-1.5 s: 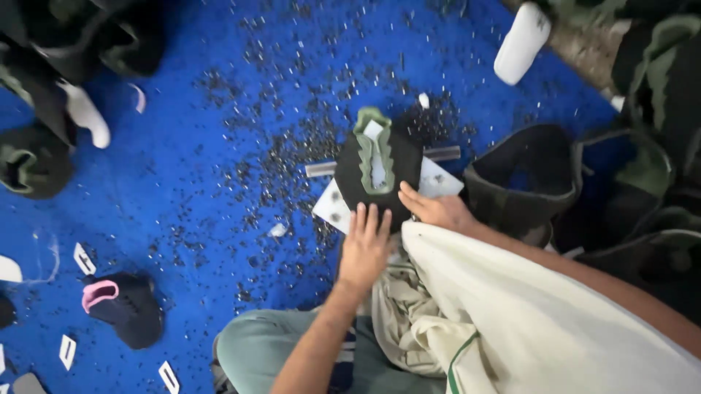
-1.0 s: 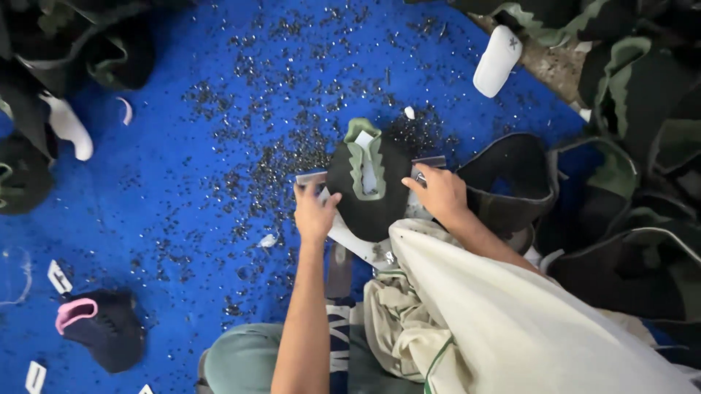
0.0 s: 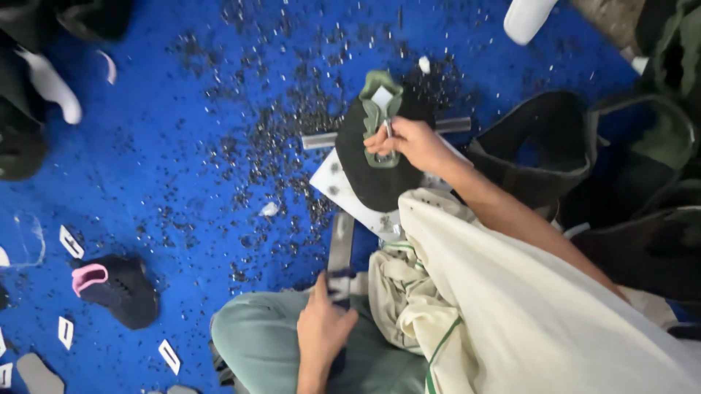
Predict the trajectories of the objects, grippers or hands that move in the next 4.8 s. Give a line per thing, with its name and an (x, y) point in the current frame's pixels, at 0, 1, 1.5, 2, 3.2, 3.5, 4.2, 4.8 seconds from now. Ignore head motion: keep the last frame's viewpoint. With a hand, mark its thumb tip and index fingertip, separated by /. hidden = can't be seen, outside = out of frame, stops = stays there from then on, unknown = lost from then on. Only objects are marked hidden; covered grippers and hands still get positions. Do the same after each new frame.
thin metal hole punch: (388, 131) (390, 120) (403, 101) (399, 119) (389, 94) (375, 105) (366, 114) (368, 108)
flat metal bar with cloth-wrapped handle: (340, 268) (294, 226) (348, 192) (370, 191) (371, 164) (310, 220) (288, 209) (227, 312)
left hand: (351, 314)/(318, 272) (364, 266)/(332, 257) (376, 243)/(352, 234) (386, 233)/(363, 217) (381, 214)/(358, 205) (357, 263)/(330, 262) (351, 254)/(322, 251) (354, 262)/(319, 252)
right hand: (384, 141)/(382, 143) (387, 116)/(384, 120) (394, 111)/(388, 118) (391, 115)/(384, 119) (390, 90)/(380, 87) (376, 102)/(369, 105) (358, 120)/(354, 124) (362, 106)/(356, 110)

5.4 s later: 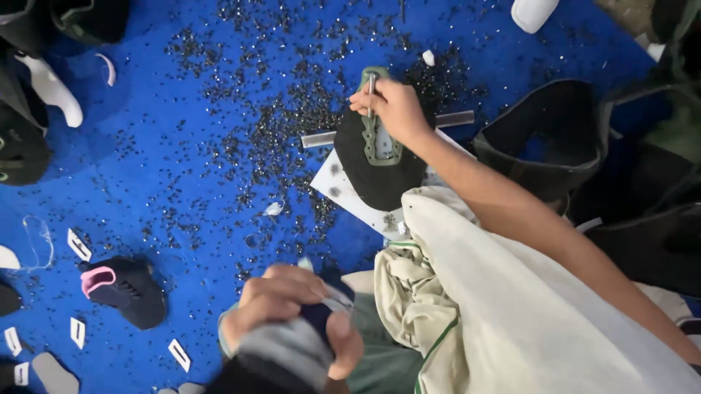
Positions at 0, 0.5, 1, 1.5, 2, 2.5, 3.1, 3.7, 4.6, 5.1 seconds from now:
black shoe upper with green trim: (382, 147) (382, 147) (382, 147) (382, 126) hidden hidden hidden hidden hidden hidden
black shoe upper with green trim: (542, 140) (542, 140) (542, 140) (539, 136) (384, 114) (375, 196) (375, 145) (381, 145) stops
thin metal hole punch: (371, 95) (372, 76) (402, 76) (534, 165) (412, 188) (434, 164) (417, 140) (402, 120) (389, 150) (393, 121)
flat metal bar with cloth-wrapped handle: (268, 367) (263, 215) (335, 230) (338, 286) (338, 286) (338, 286) (338, 286) (345, 272) (305, 372) (281, 372)
left hand: (349, 278)/(318, 276) (354, 264)/(327, 263) (357, 279)/(329, 261) (356, 126)/(330, 110) (358, 130)/(322, 111) (354, 221)/(352, 189) (359, 201)/(377, 172) (379, 265)/(365, 230) (376, 286)/(341, 260) (366, 301)/(329, 299)
right hand: (365, 94)/(360, 97) (365, 71)/(362, 77) (413, 71)/(399, 74) (517, 173)/(529, 150) (420, 188)/(412, 170) (413, 179)/(400, 147) (416, 139)/(395, 122) (400, 134)/(389, 127) (386, 154)/(372, 147) (387, 126)/(383, 131)

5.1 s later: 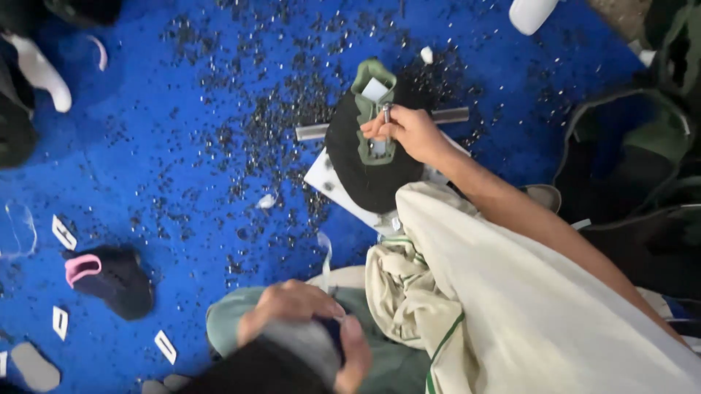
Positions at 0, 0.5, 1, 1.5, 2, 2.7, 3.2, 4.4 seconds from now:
thin metal hole punch: (387, 120) (385, 103) (388, 89) (398, 64) (383, 94) (354, 152) (356, 128) (357, 122)
flat metal bar with cloth-wrapped handle: (268, 363) (274, 218) (307, 198) (339, 190) (351, 173) (306, 264) (273, 365) (310, 235)
left hand: (354, 298)/(318, 296) (355, 263)/(325, 259) (359, 247)/(333, 240) (371, 236)/(348, 223) (368, 218)/(346, 208) (350, 258)/(322, 253) (342, 275)/(311, 275) (353, 230)/(330, 223)
right hand: (381, 126)/(376, 131) (384, 96)/(376, 100) (383, 94)/(377, 102) (385, 77)/(379, 87) (380, 95)/(371, 92) (354, 152)/(346, 150) (351, 135)/(343, 135) (358, 115)/(349, 111)

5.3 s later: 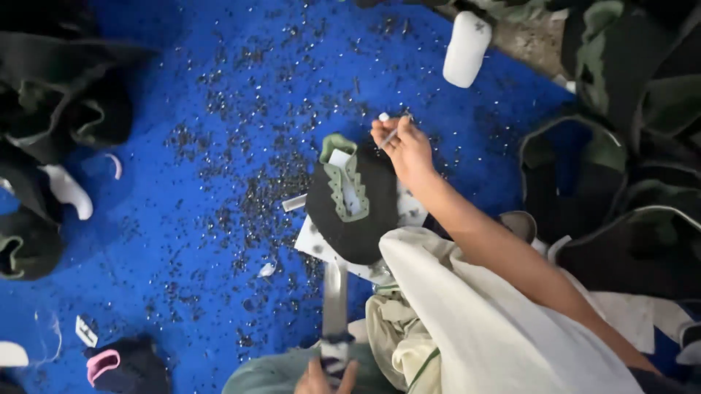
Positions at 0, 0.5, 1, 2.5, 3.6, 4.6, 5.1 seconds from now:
black shoe upper with green trim: (350, 199) (320, 113) hidden hidden hidden hidden hidden
thin metal hole punch: (392, 134) (452, 92) hidden hidden (372, 162) (361, 198) (363, 176)
flat metal bar with cloth-wrapped handle: (334, 323) (345, 315) (345, 315) (345, 315) (345, 315) outside (263, 298)
left hand: (348, 357)/(320, 337) (257, 110)/(241, 94) (313, 266)/(295, 243) (366, 264)/(366, 230) (329, 256)/(304, 236) (347, 328)/(296, 312) (345, 328)/(317, 328)
right hand: (399, 117)/(384, 125) (441, 102)/(429, 91) outside (396, 231)/(377, 208) (369, 172)/(361, 169) (360, 204)/(343, 193) (358, 173)/(358, 178)

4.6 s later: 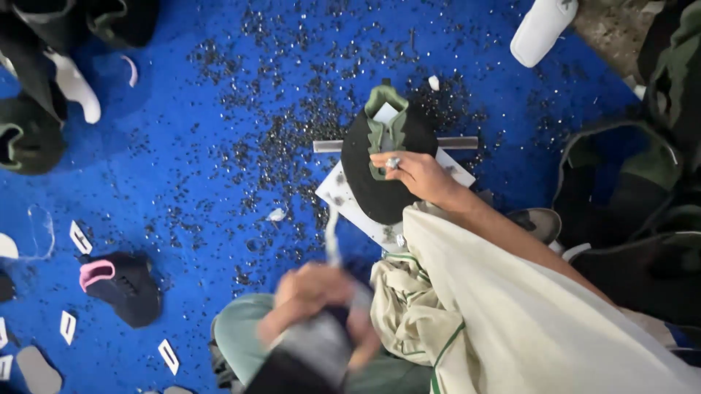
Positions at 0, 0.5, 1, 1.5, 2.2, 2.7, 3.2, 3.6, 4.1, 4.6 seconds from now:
thin metal hole punch: (392, 163) (396, 140) (404, 137) (404, 124) (404, 106) (388, 114) (366, 141) (365, 166) (368, 147) (368, 129)
flat metal bar with cloth-wrapped handle: (301, 361) (287, 242) (368, 214) (376, 193) (365, 196) (313, 315) (305, 237) (329, 256) (309, 349) (300, 346)
left hand: (370, 289)/(323, 263) (363, 288)/(336, 283) (385, 258)/(364, 245) (384, 243)/(360, 228) (383, 241)/(362, 227) (373, 235)/(349, 231) (353, 277)/(330, 274) (356, 260)/(340, 255) (356, 274)/(333, 269) (359, 265)/(326, 254)
right hand: (389, 168)/(375, 154) (392, 136)/(391, 141) (394, 136)/(388, 140) (391, 145)/(381, 138) (394, 104)/(387, 105) (385, 118)/(377, 111) (365, 140)/(360, 143) (368, 167)/(357, 161) (363, 156)/(354, 150) (367, 137)/(363, 140)

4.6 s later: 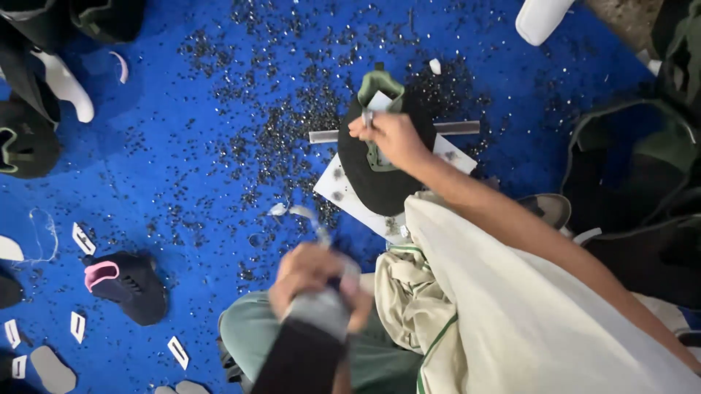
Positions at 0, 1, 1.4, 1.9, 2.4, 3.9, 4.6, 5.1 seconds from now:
black shoe upper with green trim: (384, 149) (384, 149) (384, 149) (384, 149) (405, 103) hidden hidden hidden
black shoe upper with green trim: (631, 162) (631, 162) (631, 162) (631, 162) (631, 162) (383, 147) (396, 134) (396, 134)
thin metal hole punch: (368, 120) (374, 93) (370, 97) (410, 103) (568, 120) hidden (486, 143) (489, 148)
flat metal bar with cloth-wrapped handle: (303, 348) (306, 224) (306, 339) (336, 275) (356, 283) stops
left hand: (361, 263)/(327, 253) (353, 258)/(329, 256) (290, 336)/(289, 323) (354, 316)/(331, 301) (352, 96)/(339, 83) (358, 206)/(376, 175) (347, 172)/(329, 149) (363, 180)/(339, 139)
right hand: (367, 129)/(363, 132) (371, 90)/(365, 96) (369, 103)/(362, 107) (408, 96)/(399, 102) (545, 122)/(554, 104) (434, 175)/(406, 152) (478, 144)/(471, 119) (470, 152)/(474, 117)

